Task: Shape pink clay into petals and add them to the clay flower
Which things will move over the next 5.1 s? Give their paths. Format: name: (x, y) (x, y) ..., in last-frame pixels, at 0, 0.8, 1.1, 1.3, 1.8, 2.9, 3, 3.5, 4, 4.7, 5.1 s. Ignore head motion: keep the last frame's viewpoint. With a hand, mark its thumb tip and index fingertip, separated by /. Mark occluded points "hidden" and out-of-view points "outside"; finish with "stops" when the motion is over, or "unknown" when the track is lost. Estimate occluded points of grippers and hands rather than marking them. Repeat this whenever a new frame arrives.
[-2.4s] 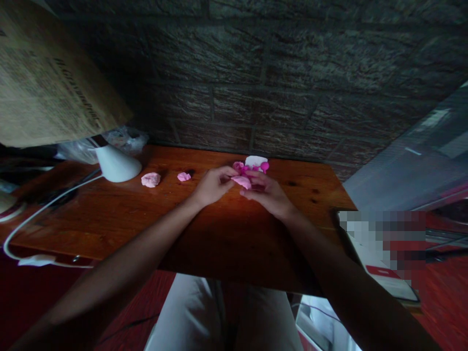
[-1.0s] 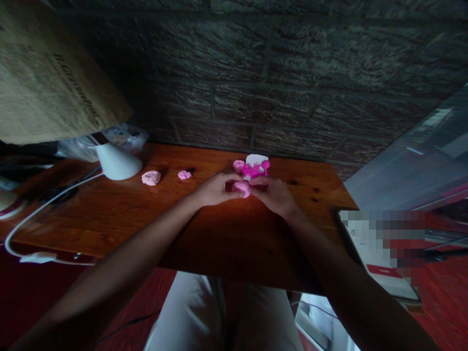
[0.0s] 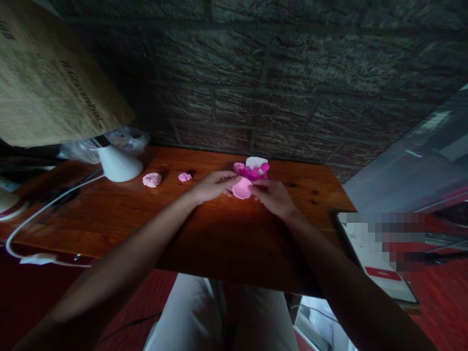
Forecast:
left hand: (244, 178)/(244, 183) (244, 186)/(235, 200) (242, 185)/(233, 199) (243, 188)/(237, 200) (243, 185)/(233, 197) (244, 187)/(243, 193) (244, 187)/(245, 191) (244, 187)/(236, 196) (245, 186)/(231, 196) (245, 184)/(232, 194) (245, 187)/(235, 197)

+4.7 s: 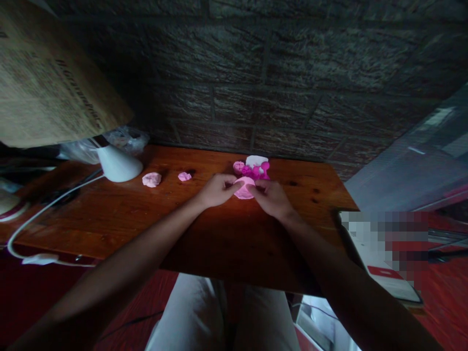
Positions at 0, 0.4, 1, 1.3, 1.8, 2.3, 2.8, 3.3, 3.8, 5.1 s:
pink clay petal: (245, 188) (244, 189) (243, 189) (246, 184) (246, 182) (245, 184) (244, 182) (247, 178) (245, 179) (246, 182)
left hand: (244, 183)/(232, 194) (244, 186)/(235, 196) (241, 184)/(231, 194) (244, 183)/(231, 196) (242, 181)/(231, 193) (239, 184)/(229, 193) (241, 185)/(233, 196) (242, 182)/(235, 195) (239, 183)/(233, 192) (242, 185)/(241, 190)
right hand: (247, 186)/(251, 196) (246, 185)/(243, 191) (246, 185)/(243, 190) (250, 181)/(248, 186) (249, 180)/(247, 183) (249, 182)/(246, 182) (249, 182)/(245, 181) (250, 182)/(248, 177) (248, 186)/(244, 185) (249, 185)/(247, 185)

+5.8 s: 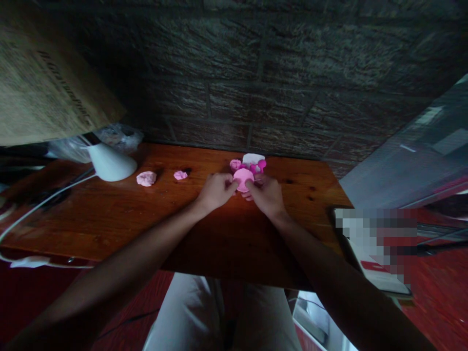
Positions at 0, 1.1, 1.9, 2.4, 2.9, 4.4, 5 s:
pink clay petal: (244, 179) (246, 177) (244, 177) (245, 179) (246, 178) (243, 177) (283, 164)
left hand: (238, 182)/(235, 193) (242, 181)/(236, 196) (236, 179)/(231, 190) (238, 182)/(233, 194) (241, 179)/(236, 193) (240, 176)/(240, 173) (240, 172)/(241, 167)
right hand: (246, 181)/(244, 183) (246, 180)/(246, 180) (244, 180)/(243, 178) (247, 181)/(245, 179) (248, 180)/(249, 176) (247, 180)/(245, 170) (287, 164)/(284, 166)

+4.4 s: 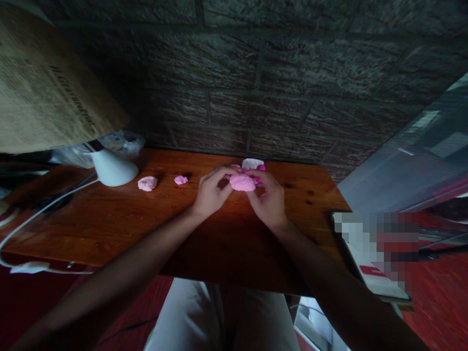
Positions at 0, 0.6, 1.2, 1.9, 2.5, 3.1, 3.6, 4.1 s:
pink clay petal: (242, 182) (281, 169) (276, 179) (269, 192) (242, 195) (239, 193) (236, 193) (236, 190)
left hand: (238, 182)/(239, 178) (239, 177)/(239, 172) (238, 179)/(239, 175) (240, 184)/(240, 186) (238, 191)/(239, 192) (235, 188)/(230, 196) (230, 188)/(226, 196) (231, 186)/(234, 186)
right hand: (246, 185)/(244, 176) (284, 169)/(282, 171) (282, 175)/(281, 175) (273, 187)/(270, 191) (249, 193)/(246, 196) (247, 192)/(242, 194) (243, 190)/(240, 193) (243, 186)/(239, 183)

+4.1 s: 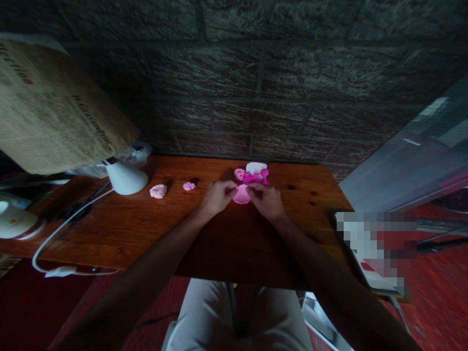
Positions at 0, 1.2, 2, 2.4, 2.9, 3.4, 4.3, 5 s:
right hand: (248, 189)/(244, 187) (245, 193)/(242, 190) (243, 196)/(241, 192) (245, 194)/(243, 190) (236, 217)/(235, 191) (235, 216)/(240, 191) stops

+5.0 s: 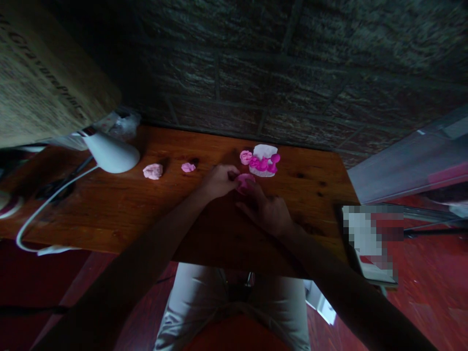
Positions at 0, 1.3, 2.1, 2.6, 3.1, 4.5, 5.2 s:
pink clay petal: (245, 183) (248, 183) (246, 182) (226, 157) stops
small pink clay lump: (188, 167) (188, 167) (188, 167) (188, 167) (188, 167) (188, 167) (253, 181)
left hand: (240, 182)/(242, 180) (241, 183)/(236, 188) (241, 179)/(240, 180) (217, 155)/(219, 155) (218, 156)/(221, 158) (195, 171)/(194, 171) (254, 189)/(257, 179)
right hand: (239, 204)/(246, 180) (245, 199)/(252, 177) (257, 184)/(256, 176) (257, 183)/(252, 181) (257, 184)/(251, 183) (256, 183)/(251, 185) (257, 181)/(248, 181)

